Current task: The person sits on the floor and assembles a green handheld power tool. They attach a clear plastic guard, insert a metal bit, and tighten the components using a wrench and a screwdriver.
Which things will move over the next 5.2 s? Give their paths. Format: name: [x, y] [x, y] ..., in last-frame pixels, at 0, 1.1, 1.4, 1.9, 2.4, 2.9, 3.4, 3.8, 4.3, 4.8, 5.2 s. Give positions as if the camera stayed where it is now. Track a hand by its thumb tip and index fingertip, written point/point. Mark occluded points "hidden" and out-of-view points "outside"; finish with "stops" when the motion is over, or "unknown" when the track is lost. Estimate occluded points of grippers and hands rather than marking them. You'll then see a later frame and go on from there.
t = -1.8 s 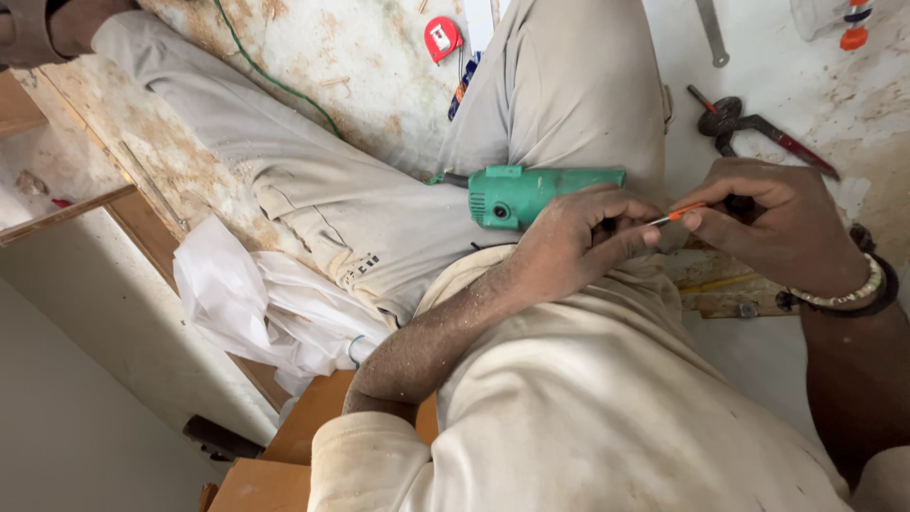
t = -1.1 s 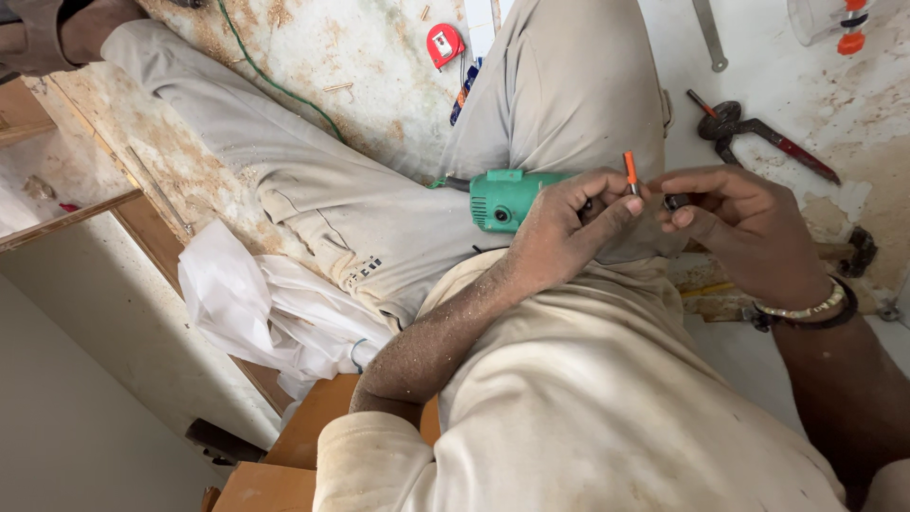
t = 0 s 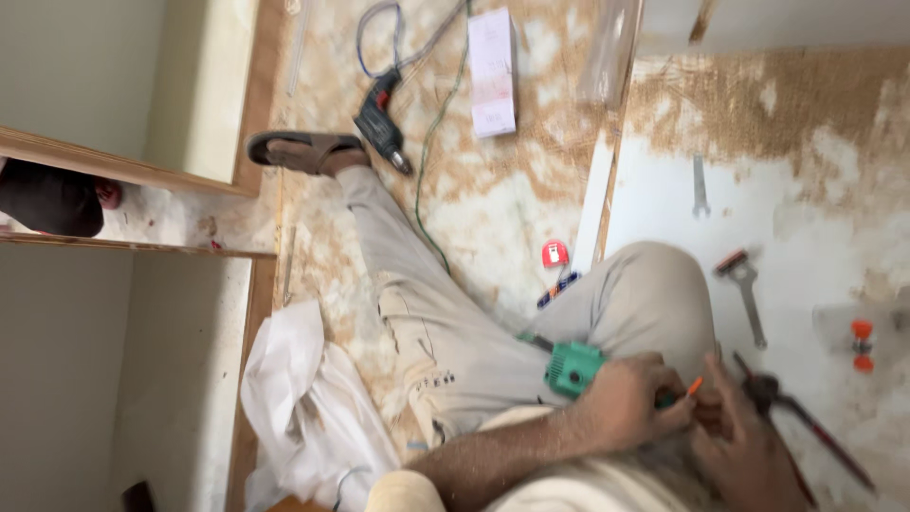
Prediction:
green power trimmer: [580, 370] [580, 370] [580, 370] [580, 370] [580, 370] [580, 370] [580, 370] [580, 370] [580, 370] [580, 370] [616, 382]
orange router bit: [692, 387] [708, 403] [709, 404] [709, 389] [710, 400] [697, 402] [693, 405] [705, 405] [702, 411] [701, 413] [701, 427]
black collet nut: hidden hidden hidden [722, 392] [726, 404] [713, 408] [708, 410] [718, 412] [717, 418] [716, 421] [715, 432]
left hand: [685, 409]/[674, 396] [691, 406]/[686, 407] [686, 405]/[677, 412] [665, 376]/[684, 353] [678, 413]/[671, 387] [677, 406]/[674, 387] [681, 416]/[675, 390] [689, 411]/[692, 392] [701, 418]/[706, 397] [703, 423]/[704, 397] [662, 442]/[679, 378]
right hand: [695, 429]/[713, 362] [703, 414]/[710, 384] [704, 414]/[704, 387] [729, 406]/[729, 382] [736, 417]/[734, 394] [723, 421]/[721, 399] [721, 421]/[719, 401] [726, 422]/[726, 402] [726, 429]/[725, 410] [727, 430]/[724, 413] [731, 440]/[727, 426]

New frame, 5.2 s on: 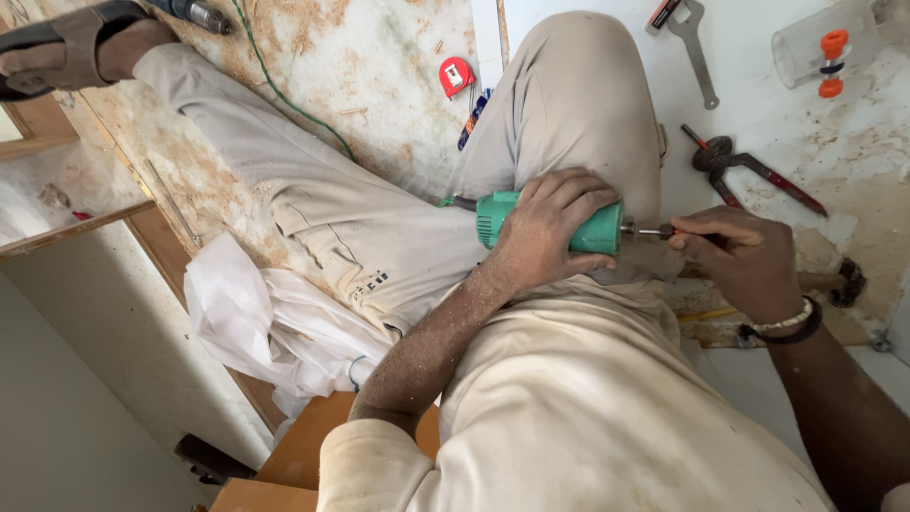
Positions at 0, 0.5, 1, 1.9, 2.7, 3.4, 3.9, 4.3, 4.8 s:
green power trimmer: [547, 223] [546, 221] [539, 225] [529, 226] stops
black collet nut: [665, 232] [637, 225] [632, 224] hidden hidden [639, 223] [637, 223] [641, 222] [636, 227]
left hand: [609, 268]/[616, 194] [609, 265]/[616, 194] [606, 263]/[609, 198] [624, 248]/[628, 211] stops
right hand: [683, 236]/[678, 221] [650, 233]/[647, 217] [639, 221]/[640, 221] [644, 233]/[650, 212] [642, 217]/[645, 233] [645, 233]/[651, 220] [636, 233]/[645, 221] [638, 228]/[645, 217] [639, 218]/[646, 224]

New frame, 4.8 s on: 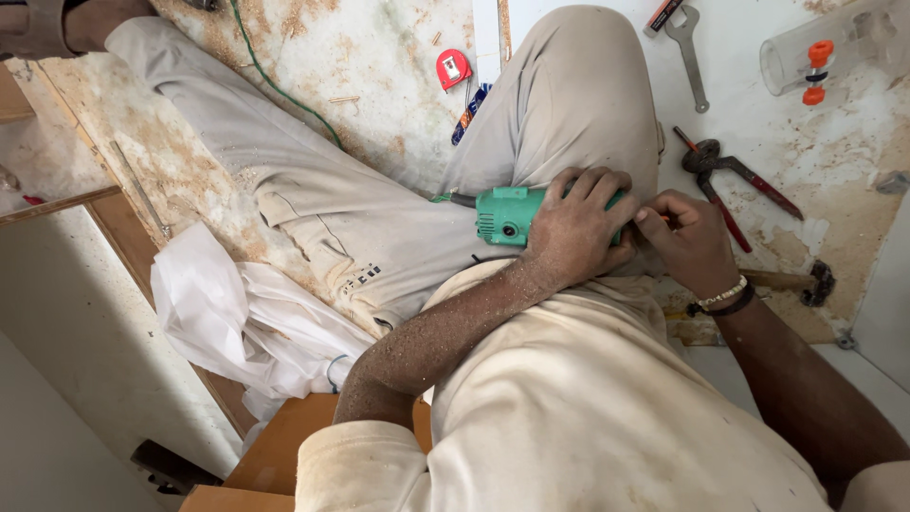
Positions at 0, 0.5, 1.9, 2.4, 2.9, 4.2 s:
green power trimmer: [535, 218] [547, 218] [558, 218] [542, 216] stops
large flat wrench: [691, 58] [691, 58] [676, 18] [658, 241] [674, 204] [685, 217]
small flat wrench: hidden hidden hidden [614, 183] [602, 192] [634, 203]
left hand: [624, 239]/[630, 201] [601, 261]/[610, 181] [618, 246]/[612, 191] [638, 195]/[630, 184] [599, 106]/[603, 155] [653, 101]/[656, 138]
right hand: [637, 213]/[642, 220] [700, 89]/[716, 73] [670, 6]/[673, 1] [620, 249]/[645, 239] [641, 213]/[644, 210] [657, 216]/[659, 236]

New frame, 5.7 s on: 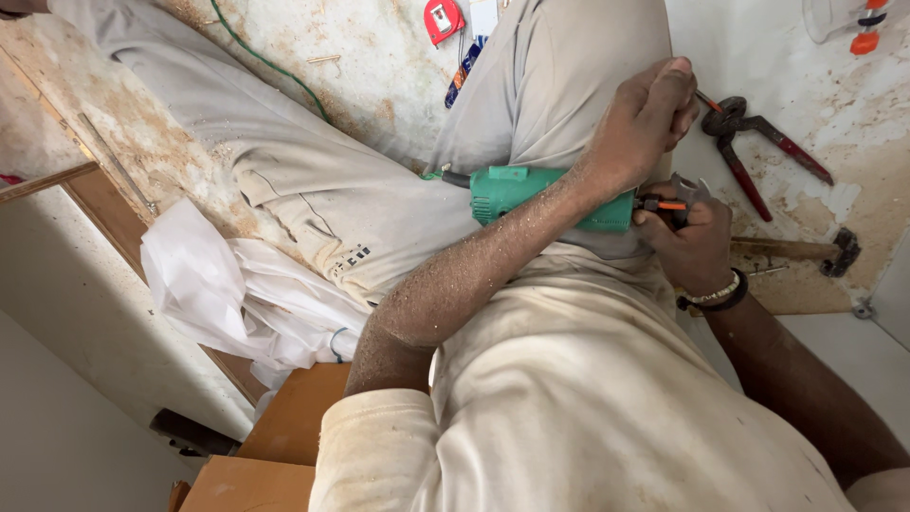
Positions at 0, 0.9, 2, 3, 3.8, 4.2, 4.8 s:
green power trimmer: [547, 199] [531, 202] [558, 180] [592, 181] [595, 180] [593, 178] [592, 186]
orange router bit: [670, 206] [666, 204] [732, 163] [738, 150] [748, 148] [742, 147] [741, 156]
black collet nut: [650, 203] [646, 201] hidden [711, 157] [718, 156] [724, 155] [703, 160]
large flat wrench: [687, 199] [686, 200] [700, 195] [795, 198] [766, 195] [762, 186] [721, 99]
small flat wrench: hidden [640, 140] [692, 84] [690, 81] [696, 77] [695, 77] [703, 94]
left hand: [682, 66]/[679, 110] [655, 152]/[633, 140] [711, 100]/[695, 93] [716, 101]/[682, 99] [723, 94]/[690, 95] [721, 95]/[686, 96] [726, 109]/[691, 109]
right hand: [635, 212]/[642, 203] [637, 214]/[642, 201] [667, 199]/[679, 160] [814, 211]/[820, 196] [790, 220]/[780, 217] [799, 204]/[771, 196] outside/[703, 20]

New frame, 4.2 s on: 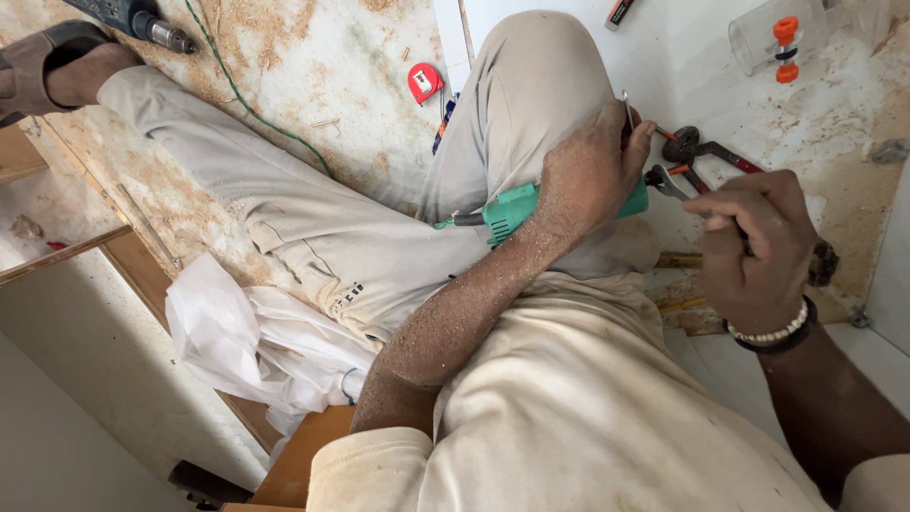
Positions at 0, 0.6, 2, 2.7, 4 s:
large flat wrench: [690, 201] [663, 130] [694, 175] [656, 197] [657, 163]
right hand: [721, 213]/[699, 209] [660, 32]/[637, 66] [734, 171]/[724, 159] [657, 204]/[654, 193] [663, 144]/[644, 148]

